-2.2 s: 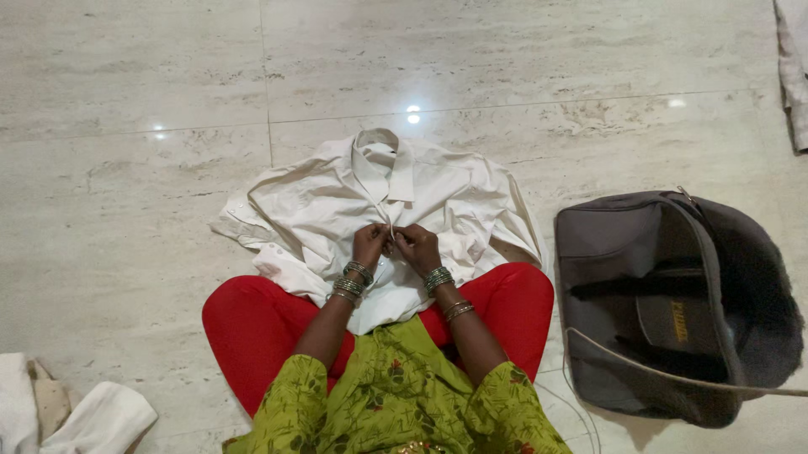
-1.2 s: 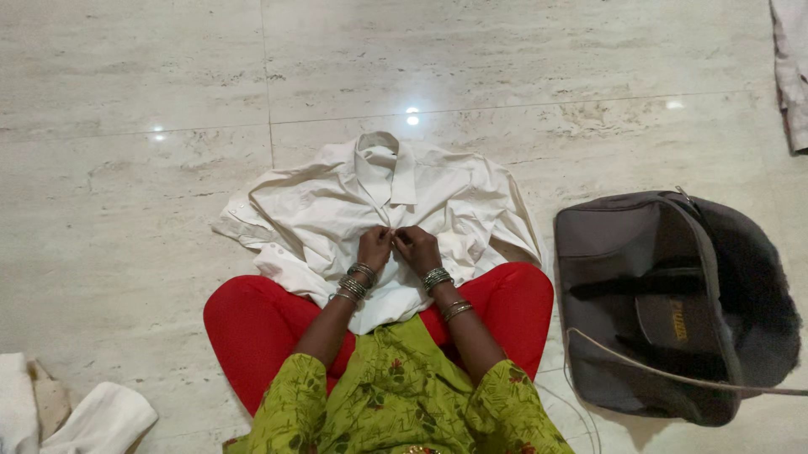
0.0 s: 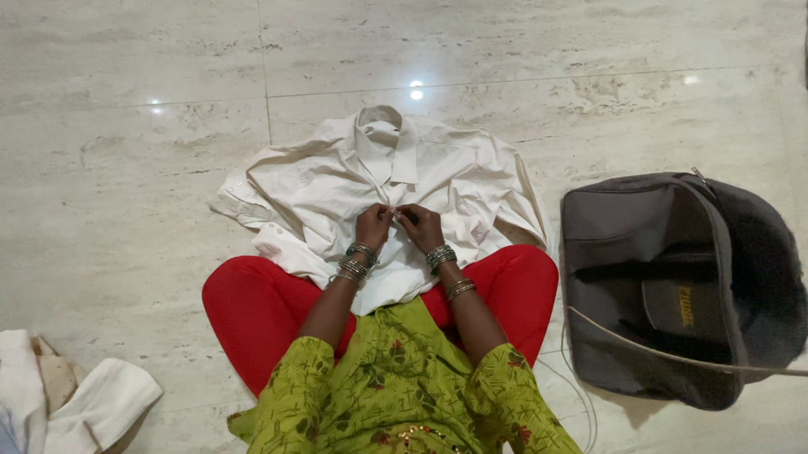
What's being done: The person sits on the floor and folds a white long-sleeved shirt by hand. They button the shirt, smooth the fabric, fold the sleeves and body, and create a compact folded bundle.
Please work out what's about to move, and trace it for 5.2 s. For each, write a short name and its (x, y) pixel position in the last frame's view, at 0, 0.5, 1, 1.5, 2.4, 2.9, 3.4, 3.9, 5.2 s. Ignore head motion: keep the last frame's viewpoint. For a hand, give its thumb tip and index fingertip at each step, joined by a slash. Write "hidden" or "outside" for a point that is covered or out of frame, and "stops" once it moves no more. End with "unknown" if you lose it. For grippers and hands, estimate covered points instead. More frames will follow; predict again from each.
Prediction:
left hand: (393, 208)/(390, 212) (382, 173)/(389, 149) (384, 163)/(383, 159) (384, 143)/(381, 141) (393, 160)/(393, 147) (395, 175)/(387, 154) (399, 179)/(388, 158) (399, 182)/(387, 161) (399, 189)/(394, 184)
right hand: (398, 215)/(400, 210) (409, 175)/(397, 155) (408, 176)/(401, 163) (402, 157)/(415, 145) (404, 170)/(406, 162) (404, 182)/(418, 175) (400, 182)/(422, 171) (400, 181)/(419, 171) (407, 192)/(423, 179)

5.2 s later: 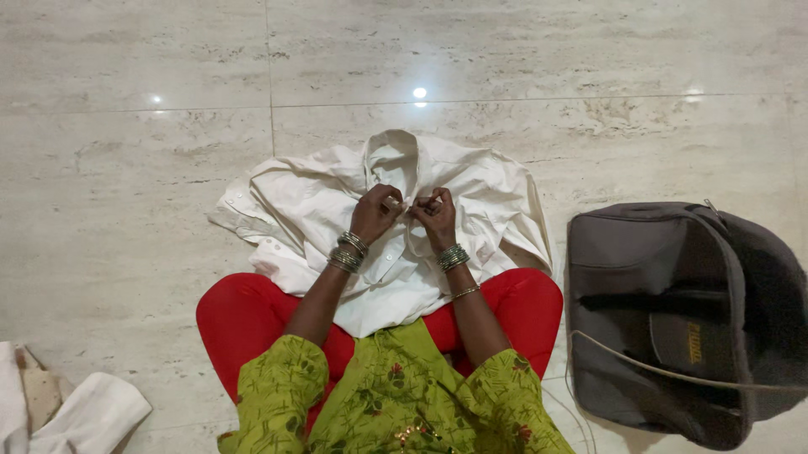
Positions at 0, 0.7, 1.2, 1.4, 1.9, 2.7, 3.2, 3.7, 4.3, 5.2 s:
white long-sleeved shirt: (396, 232) (401, 228) (401, 229) (400, 231) (399, 231) (388, 225) (389, 217) (390, 225) (401, 138) (399, 164)
left hand: (405, 207)/(400, 201) (399, 216)/(396, 208) (404, 213)/(400, 206) (403, 212)/(396, 205) (401, 213)/(394, 208) (388, 203)/(375, 184) (325, 176)/(330, 156) (328, 167)/(323, 154) (325, 72)/(295, 24) (342, 205)/(342, 198)
right hand: (412, 209)/(430, 197) (409, 208)/(416, 210) (408, 211)/(415, 205) (407, 212)/(414, 206) (406, 213)/(413, 207) (390, 225)/(392, 200) (473, 179)/(480, 163) (480, 168)/(484, 165) (503, 101)/(521, 73) (426, 237)/(447, 226)

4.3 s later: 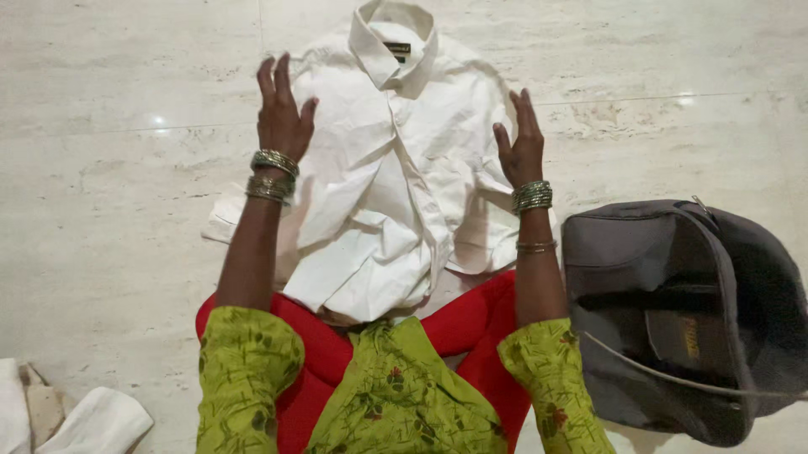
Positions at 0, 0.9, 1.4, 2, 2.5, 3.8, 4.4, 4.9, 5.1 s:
white long-sleeved shirt: (394, 164) (394, 188) (390, 188) (389, 188) (391, 195) (396, 211) stops
left hand: (315, 101)/(282, 55) (337, 232)/(337, 226) (367, 277)/(374, 267) (368, 262)/(365, 263) (393, 294)/(393, 291) (392, 235)/(386, 233) (388, 239)/(387, 230) (392, 236)/(388, 238) (392, 234)/(391, 238)
right hand: (496, 123)/(514, 95) (423, 260)/(444, 246) (429, 256)/(424, 246) (421, 262)/(424, 244) (408, 283)/(413, 279) (398, 231)/(402, 230) stops

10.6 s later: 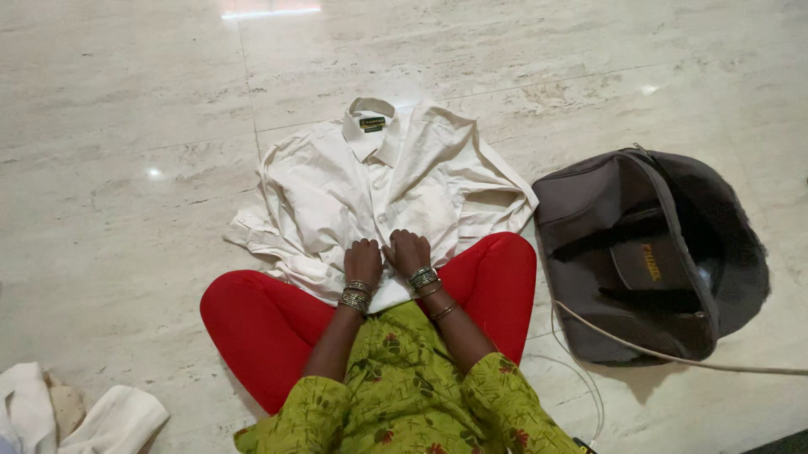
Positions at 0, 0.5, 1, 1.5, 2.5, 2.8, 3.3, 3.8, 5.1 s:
white long-sleeved shirt: (380, 207) (383, 210) (383, 205) (383, 209) (388, 211) (385, 208) (384, 208) (386, 217) (381, 227)
left hand: (377, 252)/(375, 252) (384, 258)/(380, 255) (380, 250)/(376, 249) (379, 252)/(378, 253) (397, 249)/(390, 250) (394, 247)/(396, 251) (393, 246)/(392, 251) (392, 249)/(394, 254) (386, 250)/(390, 256)
right hand: (385, 247)/(395, 244) (392, 249)/(399, 240) (397, 252)/(401, 248) (393, 265)/(401, 254) (406, 252)/(413, 247) (400, 252)/(410, 251) (405, 251)/(410, 249) (397, 257)/(399, 253) (397, 259)/(392, 254)

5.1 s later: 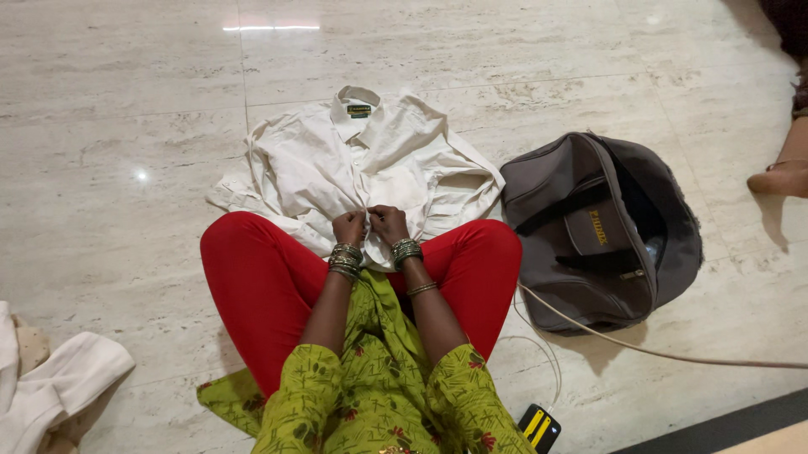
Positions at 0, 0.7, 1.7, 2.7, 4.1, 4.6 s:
white long-sleeved shirt: (360, 184) (363, 177) (361, 167) (360, 165) (354, 144) (357, 137)
left hand: (363, 208)/(366, 215) (369, 210)/(366, 221) (362, 201)/(366, 209) (360, 209)/(355, 213) (345, 165)/(344, 142) (352, 184)/(350, 165)
right hand: (372, 214)/(368, 210) (367, 211)/(370, 209) (366, 199)/(367, 196) (364, 211)/(366, 209) (424, 153)/(426, 144) (424, 172)/(430, 177)

